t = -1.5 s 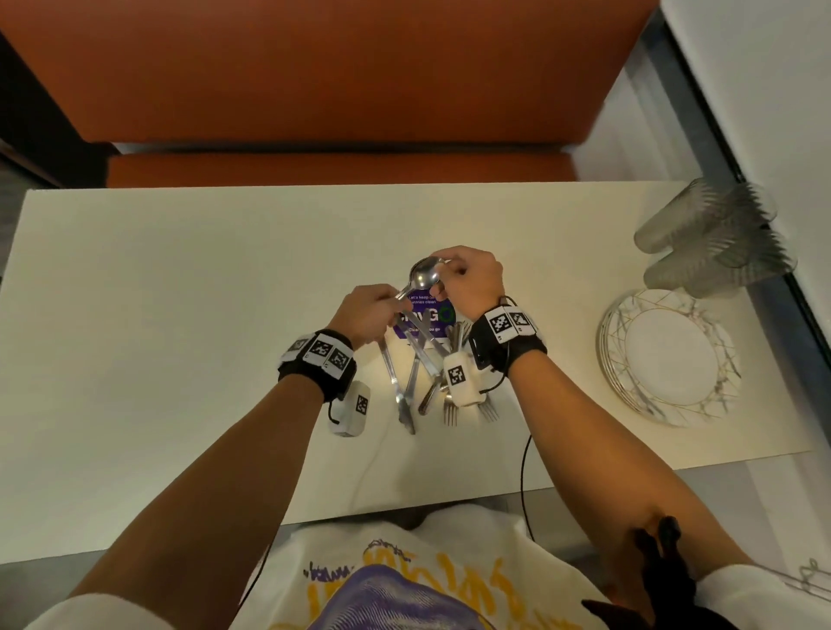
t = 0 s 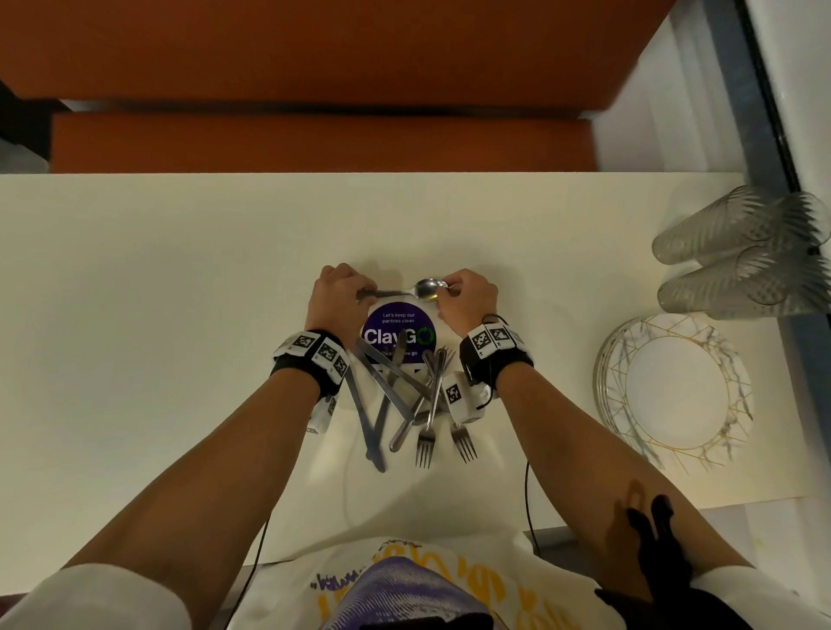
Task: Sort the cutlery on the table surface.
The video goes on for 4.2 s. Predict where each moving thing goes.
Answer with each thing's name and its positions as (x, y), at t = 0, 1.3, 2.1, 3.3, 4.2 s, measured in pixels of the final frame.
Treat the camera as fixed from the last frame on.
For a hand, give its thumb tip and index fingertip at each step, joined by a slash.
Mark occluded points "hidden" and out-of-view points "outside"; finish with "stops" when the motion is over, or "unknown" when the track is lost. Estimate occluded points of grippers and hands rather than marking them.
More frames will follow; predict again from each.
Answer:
nested silver spoons: (408, 291) (374, 338) stops
silver table knife: (388, 394) (405, 382) (406, 307) (306, 353) (339, 340)
silver table knife: (393, 368) (393, 368) hidden (367, 381) (391, 329)
left hand: (370, 295)/(373, 289) (354, 369)/(358, 360) (389, 333)/(394, 326) (288, 378)/(315, 379) (350, 375)/(349, 368)
right hand: (437, 288)/(436, 289) (402, 340)/(421, 328) (410, 283)/(426, 282) (388, 405)/(387, 404) (386, 339)/(392, 327)

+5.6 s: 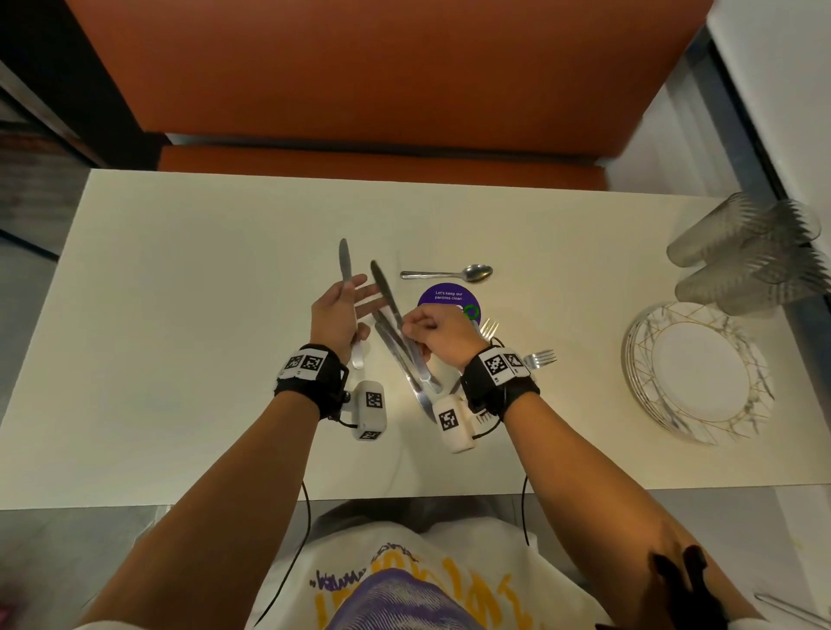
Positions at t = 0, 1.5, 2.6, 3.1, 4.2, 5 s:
silver table knife: (349, 296) (393, 318) (350, 336) (360, 324) (394, 324) (387, 318)
silver table knife: (408, 355) hidden (399, 344) (387, 317) (394, 323) hidden
left hand: (352, 284)/(368, 284) (394, 303)/(412, 320) (350, 349)/(361, 355) (361, 329)/(378, 334) (395, 319)/(407, 334) (380, 322)/(381, 339)
right hand: (405, 328)/(404, 327) (406, 273)/(404, 281) (412, 363)/(420, 362) (389, 344)/(394, 339) (413, 280)/(409, 280) (407, 285)/(408, 277)

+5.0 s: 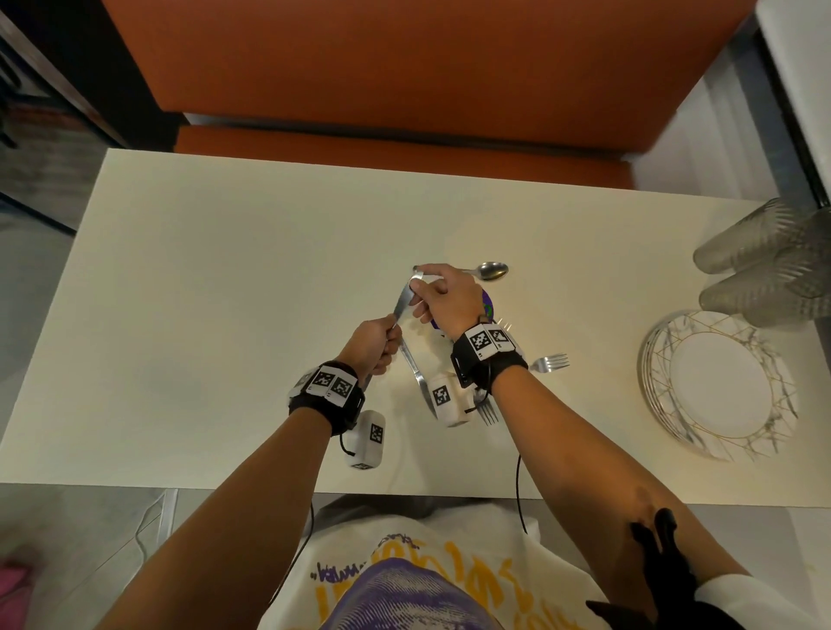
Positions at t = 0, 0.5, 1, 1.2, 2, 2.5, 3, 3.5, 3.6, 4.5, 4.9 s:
silver table knife: (397, 314) (370, 332) (366, 325) (376, 319) (379, 313) (364, 303) (392, 339) (402, 332) (402, 333) (428, 311) (466, 287)
silver table knife: (418, 374) (408, 363) (400, 374) (402, 368) (415, 322) (411, 310) (395, 334) (399, 334) hidden hidden hidden
left hand: (390, 318)/(390, 336) (376, 334)/(375, 352) (386, 335)/(374, 343) (396, 340)/(385, 338) (399, 349)/(375, 345) (363, 303)/(365, 324) (402, 321)/(405, 341) (405, 323)/(407, 344) (403, 326)/(407, 344) (389, 317)/(392, 338) (424, 296)/(426, 293)
right hand: (419, 282)/(421, 274) (414, 375)/(422, 369) (410, 382)/(418, 375) (411, 379)/(416, 374) (444, 322)/(432, 305) (441, 273)/(442, 277) (413, 285)/(421, 290) (418, 289)/(431, 277) (418, 291)/(430, 278) (466, 285)/(474, 283) (499, 282)/(505, 289)

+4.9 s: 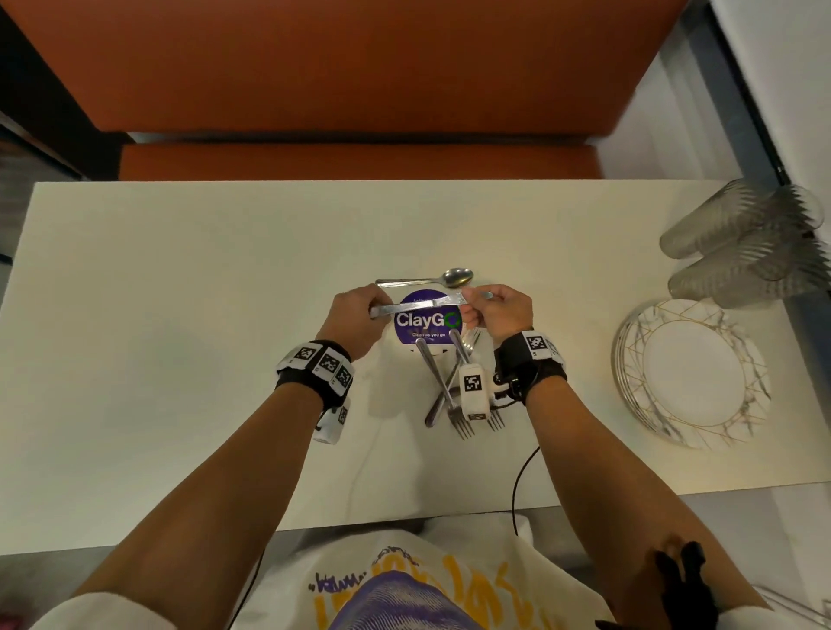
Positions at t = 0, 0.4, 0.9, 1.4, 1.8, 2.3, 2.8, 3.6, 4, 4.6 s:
silver fork: (443, 387) (443, 387) (443, 387) (443, 387) (443, 387) (443, 387) (444, 394) (416, 301) (418, 331) (421, 348)
silver fork: (470, 373) (470, 373) (470, 373) (470, 373) (470, 373) (470, 373) (471, 370) (471, 348) (447, 349) (423, 348)
left hand: (385, 314)/(387, 310) (390, 301)/(394, 299) (387, 304)/(392, 302) (384, 304)/(389, 304) (385, 310)/(384, 297) (442, 379)/(448, 369) (426, 385)/(427, 383) (397, 313)/(410, 315) (411, 331)/(418, 335) (415, 342)/(427, 348)
right hand: (462, 292)/(470, 298) (469, 290)/(477, 296) (477, 307)/(475, 299) (475, 309)/(475, 299) (478, 310)/(479, 298) (482, 347)/(475, 347) (486, 380)/(480, 371) (483, 355)/(484, 358) (442, 352)/(446, 343) (453, 311)/(464, 297)

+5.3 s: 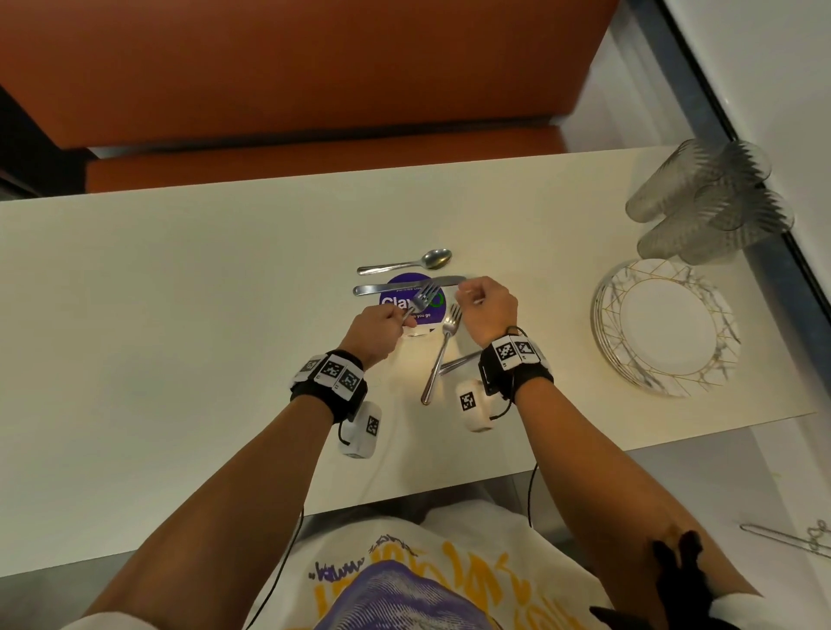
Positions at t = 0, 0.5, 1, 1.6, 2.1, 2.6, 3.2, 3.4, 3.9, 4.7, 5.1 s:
silver fork: (405, 313) (386, 316) (406, 321) (408, 326) (415, 323) (419, 324) (429, 326) (438, 327) (434, 302) (427, 312) (428, 311)
silver fork: (441, 353) (437, 356) (408, 327) (408, 326) hidden hidden hidden hidden hidden hidden hidden
silver fork: (470, 357) (470, 357) (470, 357) (470, 357) (470, 357) (470, 357) (470, 357) (484, 351) (465, 348) (429, 310) hidden
left hand: (396, 313)/(411, 328) (376, 320)/(388, 333) (405, 316)/(418, 322) (408, 314)/(423, 325) (415, 314)/(427, 322) (421, 320)/(431, 324) (431, 322)/(441, 329) (444, 325)/(452, 331) (434, 303)/(444, 312) (428, 307)/(433, 317) (430, 306)/(436, 315)
right hand: (460, 288)/(462, 286) (451, 323)/(459, 314) (433, 285)/(437, 281) (432, 283)/(440, 280) (444, 284)/(442, 264) (446, 280)/(453, 272) (511, 325)/(511, 312) (503, 342)/(520, 324) (500, 314)/(495, 310) (462, 276)/(451, 259) (455, 284)/(448, 275)

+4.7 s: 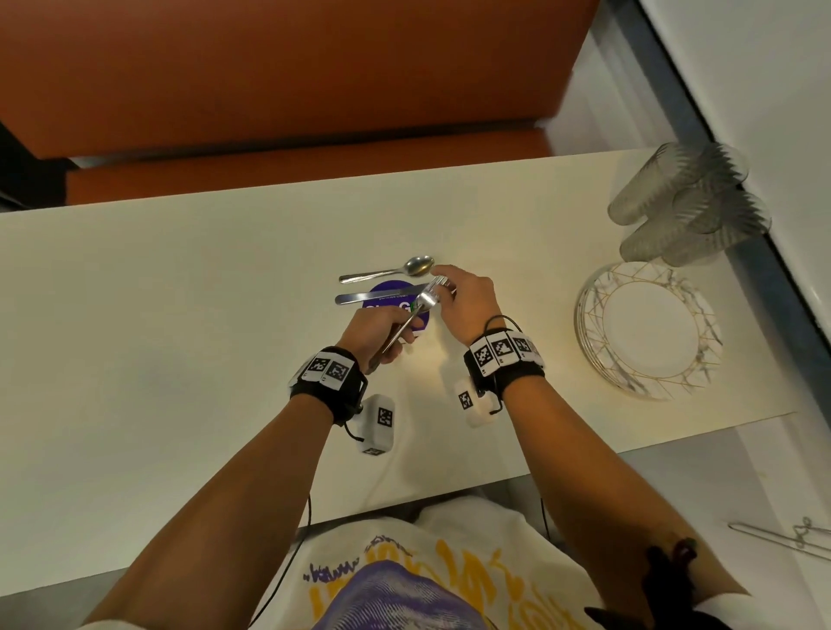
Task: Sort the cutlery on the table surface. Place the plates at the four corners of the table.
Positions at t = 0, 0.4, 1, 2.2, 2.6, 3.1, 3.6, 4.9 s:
stack of white gold-patterned plates: (648, 331) (648, 331) (648, 331) (648, 331) (648, 331) (648, 331) (651, 332) (388, 303)
white gold-patterned plate: (651, 329) (651, 329) (651, 329) (651, 329) (651, 329) (651, 329) (649, 330) (414, 284)
left hand: (408, 316)/(414, 326) (410, 316)/(416, 324) (389, 319)/(391, 315) (376, 320)/(380, 312) (380, 324)/(377, 310) (454, 312)/(464, 310) (612, 315)/(574, 305) (306, 280)/(298, 294)
right hand: (442, 284)/(431, 268) (436, 292)/(428, 283) (443, 297)/(436, 295) (428, 314)/(435, 302) (436, 314)/(441, 303) (536, 315)/(522, 309) (704, 325)/(713, 305) (471, 250)/(482, 233)

